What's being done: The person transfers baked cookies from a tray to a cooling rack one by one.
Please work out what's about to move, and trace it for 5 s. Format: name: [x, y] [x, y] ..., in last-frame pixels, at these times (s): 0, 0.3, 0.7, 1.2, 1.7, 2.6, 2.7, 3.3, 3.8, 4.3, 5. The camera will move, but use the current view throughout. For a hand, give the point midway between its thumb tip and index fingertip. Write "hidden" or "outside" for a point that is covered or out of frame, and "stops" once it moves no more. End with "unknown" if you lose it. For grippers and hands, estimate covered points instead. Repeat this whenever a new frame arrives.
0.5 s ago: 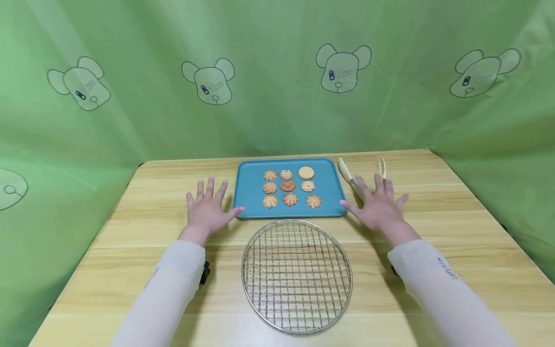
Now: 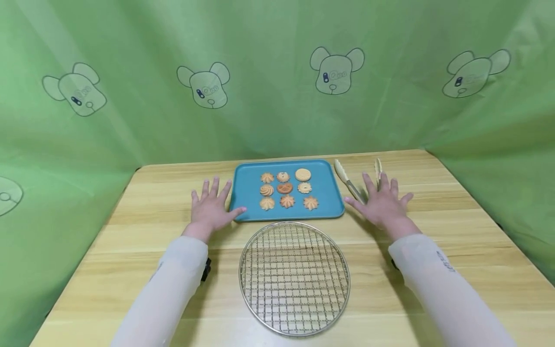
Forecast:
right hand: [368, 183] [372, 183] [374, 183] [378, 184] [380, 186] [380, 189] [380, 190] [385, 188] [387, 185] [384, 183] [376, 179]

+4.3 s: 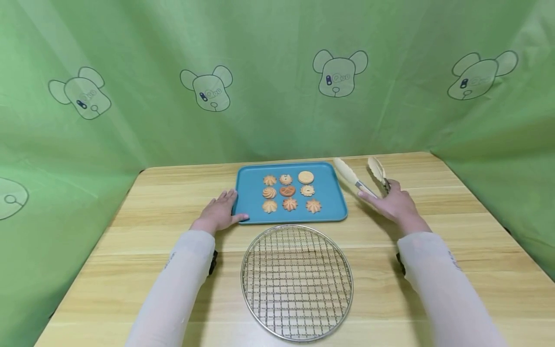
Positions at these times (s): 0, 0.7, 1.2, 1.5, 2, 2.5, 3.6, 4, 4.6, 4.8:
metal tongs with cream tips: [369, 186] [361, 183] [355, 184] [349, 191] [348, 198] [346, 204] [347, 206] [346, 202] [339, 210] [335, 215]
golden flower-shaped cookie: [313, 206] [313, 206] [313, 206] [313, 206] [313, 206] [313, 206] [314, 204] [312, 199] [303, 208] [297, 214]
right hand: [388, 186] [379, 182] [372, 183] [366, 191] [367, 198] [365, 204] [365, 206] [366, 203] [360, 212] [355, 216]

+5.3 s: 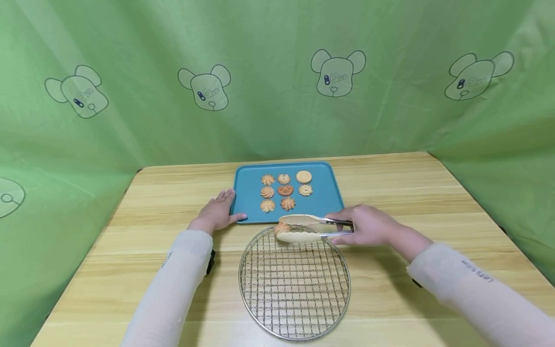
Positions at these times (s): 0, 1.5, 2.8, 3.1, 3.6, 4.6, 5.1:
metal tongs with cream tips: [321, 227] [296, 267] [297, 260] [300, 251] [305, 234] [313, 212] [314, 211]
golden flower-shaped cookie: [282, 229] [257, 282] [258, 289] stops
right hand: [341, 229] [317, 266] [318, 257] [320, 247] [326, 232] [336, 212] [336, 209]

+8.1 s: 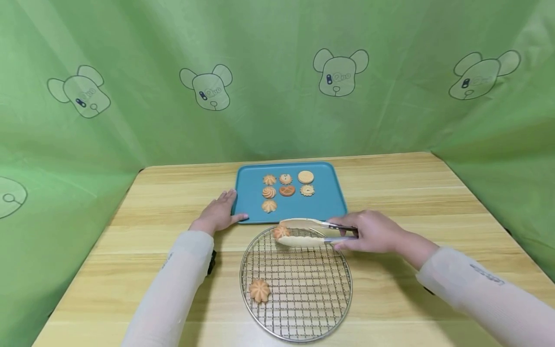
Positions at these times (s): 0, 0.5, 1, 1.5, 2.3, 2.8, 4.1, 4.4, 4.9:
metal tongs with cream tips: [323, 232] [322, 250] [323, 268] [326, 282] [325, 287] [326, 277] [322, 247] [320, 241] [312, 221]
orange-brown flower-shaped cookie: [281, 232] [279, 256] [279, 280] [282, 302] [291, 314] stops
right hand: [344, 233] [344, 250] [344, 266] [346, 276] [347, 281] [347, 271] [341, 243] [337, 238] [330, 219]

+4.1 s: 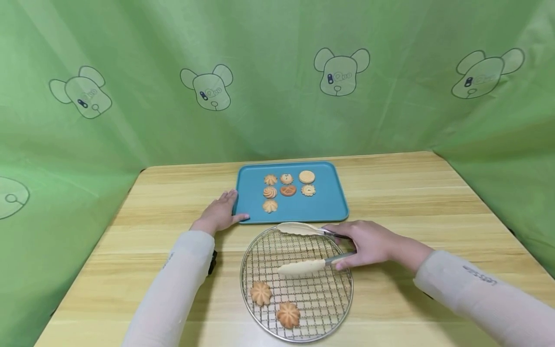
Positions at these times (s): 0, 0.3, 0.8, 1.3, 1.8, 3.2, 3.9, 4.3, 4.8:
metal tongs with cream tips: [323, 248] [321, 242] [313, 221] [304, 210] [301, 209] [302, 207] [313, 207] [325, 214] [337, 227]
pale flower-shaped cookie: [271, 206] [271, 206] [271, 206] [271, 206] [271, 206] [271, 204] [278, 203] [285, 212] [294, 228]
right hand: [341, 244] [338, 238] [331, 220] [324, 210] [319, 209] [321, 207] [334, 208] [345, 215] [357, 226]

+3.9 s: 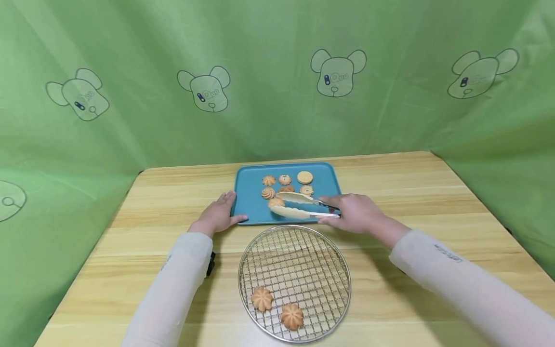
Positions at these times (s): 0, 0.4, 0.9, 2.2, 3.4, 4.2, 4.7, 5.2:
metal tongs with cream tips: [310, 207] [322, 215] [335, 228] [354, 264] [361, 280] [357, 261] [349, 236] [341, 219]
pale flower-shaped cookie: [276, 203] [283, 213] [292, 228] [309, 278] [322, 302] stops
right hand: [332, 209] [342, 215] [355, 226] [375, 260] [382, 274] [377, 256] [367, 235] [360, 218]

